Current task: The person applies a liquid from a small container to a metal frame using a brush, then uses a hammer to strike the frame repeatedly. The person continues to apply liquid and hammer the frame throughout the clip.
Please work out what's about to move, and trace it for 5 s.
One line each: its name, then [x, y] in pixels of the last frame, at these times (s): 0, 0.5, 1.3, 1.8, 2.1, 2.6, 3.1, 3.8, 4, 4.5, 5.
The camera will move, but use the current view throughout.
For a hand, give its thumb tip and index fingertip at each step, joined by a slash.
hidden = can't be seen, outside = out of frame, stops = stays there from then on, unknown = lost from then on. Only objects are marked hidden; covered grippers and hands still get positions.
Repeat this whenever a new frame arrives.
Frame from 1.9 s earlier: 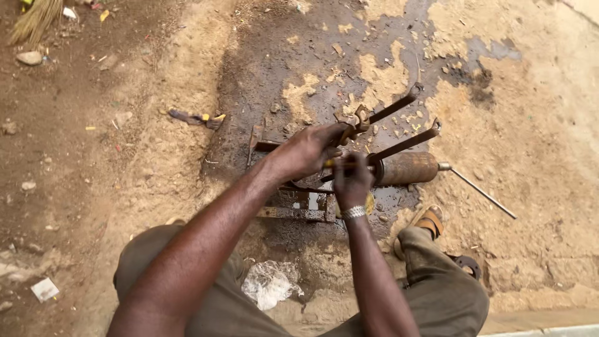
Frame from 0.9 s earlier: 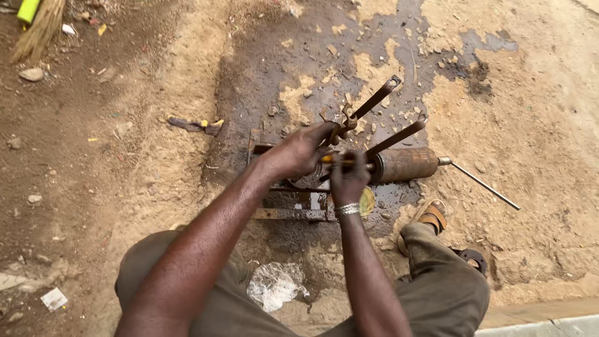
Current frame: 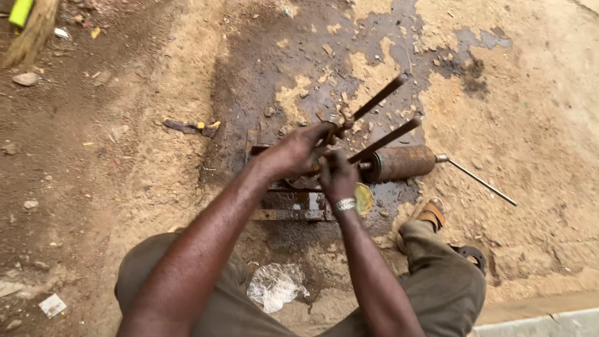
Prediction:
yellow-handled paintbrush: [318, 168] [323, 176] [318, 196] [307, 225] [302, 238] [301, 256] [296, 268] [293, 280] [292, 283] [290, 288] [293, 278]
left hand: [322, 149]/[336, 135] [317, 165]/[330, 154] [316, 189]/[327, 178] [307, 226]/[314, 211] [300, 233]/[309, 222] [300, 252]/[303, 241] [289, 275]/[292, 270] [295, 290]/[297, 289] [298, 296]/[298, 296] [289, 292]/[289, 289] [291, 286]/[291, 283]
right hand: [326, 160]/[330, 158] [322, 170]/[324, 172] [321, 192]/[321, 191] [307, 222]/[309, 221] [305, 235]/[306, 235] [304, 254]/[306, 254] [295, 265]/[298, 260] [287, 287]/[290, 283] [290, 287]/[292, 283] [291, 285]/[293, 284] [293, 276]/[294, 275]

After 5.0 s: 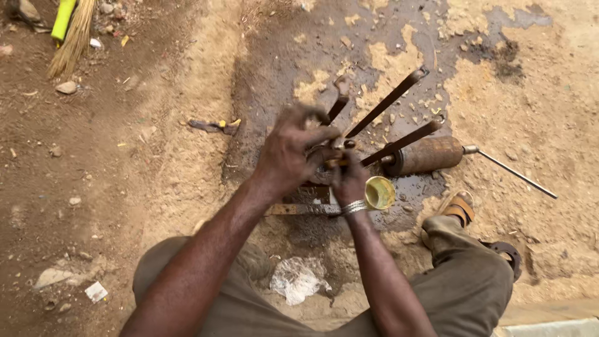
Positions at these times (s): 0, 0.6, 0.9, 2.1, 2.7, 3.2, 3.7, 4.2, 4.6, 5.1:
yellow-handled paintbrush: [335, 162] [338, 160] hidden hidden [334, 128] [344, 91] [330, 105] [352, 90] [341, 99] [358, 93]
left hand: [334, 149]/[334, 133] [348, 153]/[352, 141] [344, 149]/[351, 137] [335, 138]/[348, 131] [322, 109]/[333, 102] [315, 79]/[334, 65] [318, 80]/[336, 63] [323, 77]/[343, 57] [326, 74]/[349, 50] [332, 75]/[352, 51]
right hand: [334, 155]/[341, 150] [334, 164]/[332, 157] [335, 155]/[337, 152] [339, 146]/[341, 139] [336, 116]/[341, 106] [344, 90]/[353, 74] [342, 89]/[348, 83] [350, 81]/[359, 78] [344, 88]/[358, 75] [349, 77]/[356, 75]

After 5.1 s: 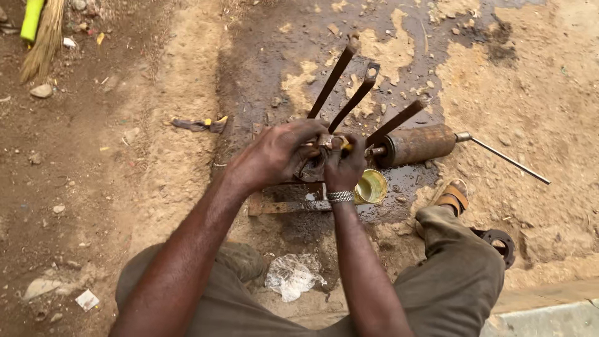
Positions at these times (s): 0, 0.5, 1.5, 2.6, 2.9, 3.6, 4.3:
yellow-handled paintbrush: [339, 144] [330, 145] [327, 142] [332, 130] [320, 142] [330, 135] [311, 139]
left hand: [313, 147]/[328, 130] [309, 138]/[329, 126] [326, 137]/[339, 129] [316, 125]/[330, 115] [320, 121]/[336, 111] [311, 128]/[321, 114] [304, 129]/[313, 119]
right hand: [331, 131]/[337, 129] [328, 144]/[334, 139] [332, 138]/[333, 134] [325, 134]/[329, 131] [331, 139]/[332, 134] [332, 135]/[335, 132] [323, 135]/[324, 130]

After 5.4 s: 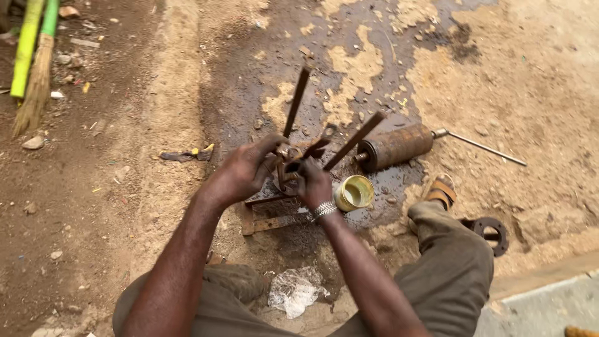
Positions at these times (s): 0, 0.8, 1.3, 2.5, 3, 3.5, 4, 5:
yellow-handled paintbrush: [295, 164] [308, 171] [322, 217] [381, 237] [434, 253] [432, 259] [417, 253] [413, 174]
left hand: [280, 158]/[290, 148] [275, 155]/[287, 144] [282, 152]/[278, 129] [371, 249]/[377, 263] [415, 255]/[416, 262] [421, 262]/[428, 271] [424, 271]/[426, 250] [301, 187]/[283, 141]
right hand: [303, 165]/[302, 162] [309, 167]/[309, 166] [321, 204]/[329, 175] [401, 219]/[403, 200] [473, 258]/[464, 220] [467, 234]/[455, 209] [427, 216]/[419, 189] [433, 168]/[423, 172]

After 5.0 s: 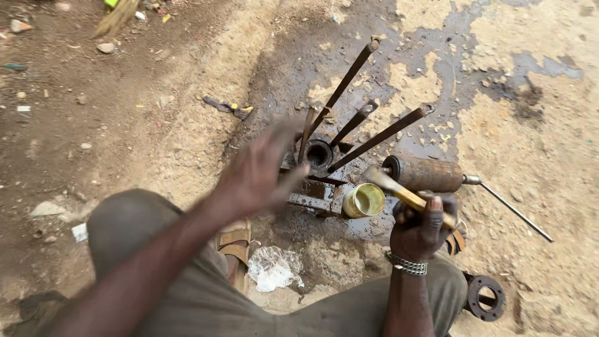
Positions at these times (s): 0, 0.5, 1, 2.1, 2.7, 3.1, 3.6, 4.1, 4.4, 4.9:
yellow-handled paintbrush: [408, 197] [330, 159] [331, 157] [321, 162] [322, 168] [335, 168] [329, 172] [332, 175] stops
left hand: [305, 167]/[304, 123] [324, 119]/[332, 110] [316, 130]/[329, 123] [303, 140]/[317, 135] [303, 147]/[313, 143] [305, 148]/[317, 144] [309, 148]/[319, 144] [314, 151]/[324, 146] stops
right hand: [428, 197]/[418, 198] [339, 160]/[338, 163] [334, 148]/[336, 154] [322, 156]/[327, 154] [322, 157]/[325, 158] [340, 160]/[340, 163] [334, 169]/[338, 171] [329, 169]/[335, 168] [335, 172]/[335, 173] [345, 163]/[344, 165]

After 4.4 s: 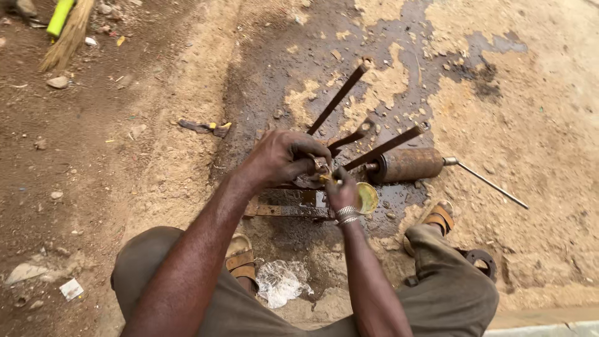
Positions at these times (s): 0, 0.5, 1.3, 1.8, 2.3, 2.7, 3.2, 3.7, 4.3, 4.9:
yellow-handled paintbrush: [328, 179] [333, 178] [322, 167] [319, 172] [313, 175] [324, 168] [318, 165] [315, 168] [320, 169] [323, 167]
left hand: [314, 163]/[324, 157] [316, 161]/[327, 154] [309, 149]/[318, 140] [306, 142]/[318, 134] [309, 142]/[318, 135] [304, 146]/[316, 137] [306, 137]/[317, 133] [311, 144]/[320, 143] [292, 196]/[306, 195] [286, 200]/[301, 199]
right hand: [330, 175]/[330, 176] [340, 166]/[339, 168] [330, 153]/[328, 158] [320, 163]/[323, 164] [314, 170]/[319, 171] [328, 162]/[329, 163] [321, 165]/[322, 167] [316, 165]/[325, 154] [323, 164]/[323, 171] [324, 165]/[327, 170]

